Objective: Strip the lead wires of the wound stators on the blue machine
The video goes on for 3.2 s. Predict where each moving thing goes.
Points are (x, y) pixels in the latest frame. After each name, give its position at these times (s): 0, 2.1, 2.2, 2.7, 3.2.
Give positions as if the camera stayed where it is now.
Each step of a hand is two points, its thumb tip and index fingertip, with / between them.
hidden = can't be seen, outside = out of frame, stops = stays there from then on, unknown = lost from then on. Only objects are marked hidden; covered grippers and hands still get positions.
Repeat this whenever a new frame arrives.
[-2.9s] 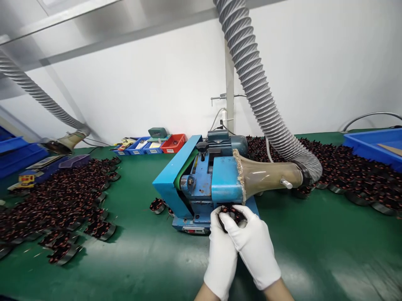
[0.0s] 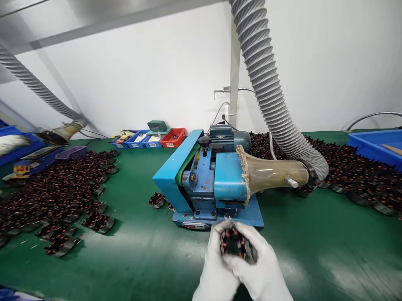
black stator with copper windings: (234, 243) (243, 289) (231, 273) (231, 217) (234, 232)
left hand: (239, 244)/(231, 222) (247, 292)/(236, 255) (245, 282)/(227, 240) (237, 219)/(224, 207) (241, 229)/(226, 218)
right hand: (225, 249)/(228, 222) (276, 232)/(272, 243) (282, 227)/(274, 228) (224, 214)/(228, 204) (225, 231)/(232, 216)

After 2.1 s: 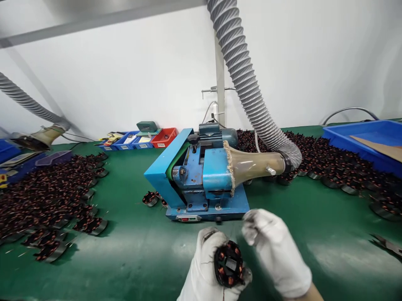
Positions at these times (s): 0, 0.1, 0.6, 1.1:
black stator with copper windings: (229, 263) (219, 253) (219, 207) (222, 219)
left hand: (233, 267)/(222, 236) (231, 259)/(214, 225) (225, 208)/(213, 199) (227, 216)/(215, 209)
right hand: (252, 211)/(251, 221) (259, 208)/(253, 210) (212, 204)/(216, 196) (214, 219)/(221, 206)

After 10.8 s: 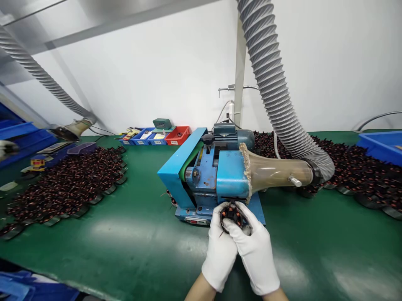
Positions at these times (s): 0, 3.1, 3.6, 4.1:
black stator with copper windings: (233, 218) (237, 229) (236, 211) (238, 258)
left hand: (238, 222)/(228, 208) (235, 227)/(228, 214) (237, 209)/(229, 203) unknown
right hand: (226, 219)/(232, 204) (225, 232)/(230, 214) (227, 203)/(229, 204) (246, 246)/(239, 239)

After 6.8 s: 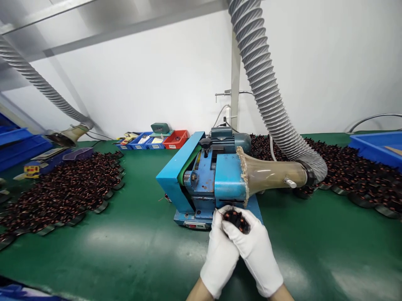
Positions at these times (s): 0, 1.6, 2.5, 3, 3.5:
black stator with copper windings: (235, 222) (221, 278) outside (234, 281) (229, 218)
left hand: (237, 231)/(232, 217) (219, 254)/(221, 252) outside/(230, 271) (249, 293)/(235, 246) (241, 222)/(228, 207)
right hand: (223, 227)/(227, 215) (256, 276)/(250, 268) (259, 246)/(254, 246) (274, 230)/(266, 230) (226, 216)/(229, 206)

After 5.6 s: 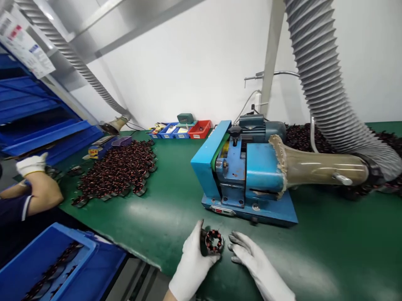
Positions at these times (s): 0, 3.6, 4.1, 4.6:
black stator with copper windings: (212, 242) (266, 211) (263, 260) (262, 275)
left hand: (211, 252)/(204, 225) (270, 212)/(266, 200) unknown
right hand: (236, 239)/(232, 231) (257, 210)/(257, 200) (292, 242)/(293, 270) (292, 247)/(290, 267)

